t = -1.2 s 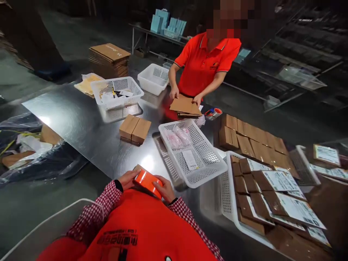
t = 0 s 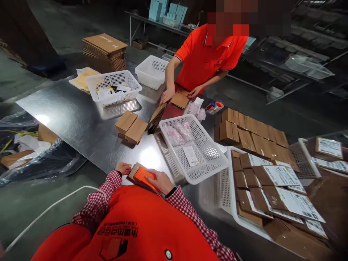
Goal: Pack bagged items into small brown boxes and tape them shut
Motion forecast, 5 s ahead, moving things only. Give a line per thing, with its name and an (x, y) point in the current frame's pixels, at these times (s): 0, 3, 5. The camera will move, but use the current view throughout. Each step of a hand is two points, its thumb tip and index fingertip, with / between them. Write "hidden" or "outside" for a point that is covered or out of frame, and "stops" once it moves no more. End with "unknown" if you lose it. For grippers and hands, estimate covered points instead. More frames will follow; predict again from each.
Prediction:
orange tape dispenser: (146, 177) (128, 173) (199, 209)
small brown cardboard box: (137, 176) (126, 180) (138, 132)
left hand: (131, 164)/(130, 167) (124, 156)/(121, 162) (140, 105)/(135, 105)
right hand: (147, 177)/(147, 171) (128, 173)/(128, 165) (153, 142)/(153, 142)

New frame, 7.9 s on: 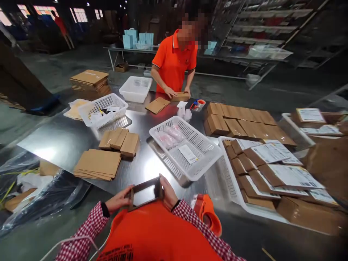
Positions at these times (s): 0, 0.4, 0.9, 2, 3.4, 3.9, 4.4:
small brown cardboard box: (146, 194) (147, 193) (148, 198) (139, 180) (144, 176) (141, 182) (143, 191)
pink item in bubble bag: hidden hidden hidden hidden (169, 137) (138, 184) (139, 190)
left hand: (131, 197)/(136, 184) (137, 191)/(135, 178) (129, 200)/(138, 190) (130, 167)/(131, 168) (133, 167)/(135, 170) (131, 170)/(136, 174) (133, 178)/(137, 181)
right hand: (161, 176)/(157, 172) (152, 187)/(154, 178) (165, 208)/(158, 187) (143, 180)/(141, 170) (164, 142)/(165, 141) (144, 186)/(142, 184) (149, 186)/(143, 185)

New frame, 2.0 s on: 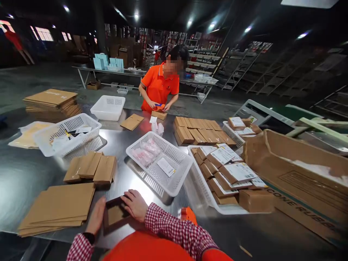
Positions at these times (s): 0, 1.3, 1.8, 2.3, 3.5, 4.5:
small brown cardboard box: (118, 213) (123, 206) (121, 215) (124, 226) (127, 230) (130, 217)
pink item in bubble bag: hidden (145, 155) (118, 217) (119, 227) (125, 229) hidden
left hand: (106, 199)/(107, 199) (109, 198)/(112, 200) (108, 203)/(114, 205) (111, 212)/(116, 215) (117, 233)/(112, 222) (120, 210)/(119, 202)
right hand: (123, 210)/(120, 198) (141, 161)/(142, 159) (124, 218)/(122, 216) (130, 218)/(123, 219) (139, 227)/(133, 218) unknown

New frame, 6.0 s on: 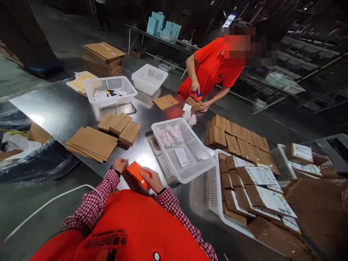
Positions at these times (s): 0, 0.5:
orange tape dispenser: (139, 175) (152, 186)
right hand: (140, 172)/(138, 168) (153, 185)/(150, 181)

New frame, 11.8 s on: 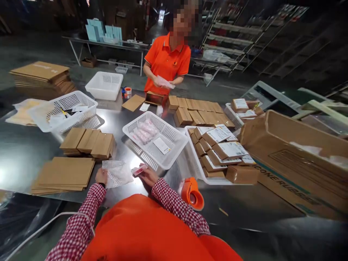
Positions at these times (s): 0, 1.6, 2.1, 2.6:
small pink product carton: (139, 170) (110, 184) (125, 185) (118, 189)
white barcode label slip: (162, 146) (158, 137) (135, 182) (113, 171)
left hand: (106, 169)/(106, 169) (118, 184)/(116, 189) (131, 192)/(133, 191) (126, 193)/(125, 184)
right hand: (141, 167)/(141, 165) (164, 138)/(162, 136) (131, 169)/(123, 164) (119, 184)/(117, 179)

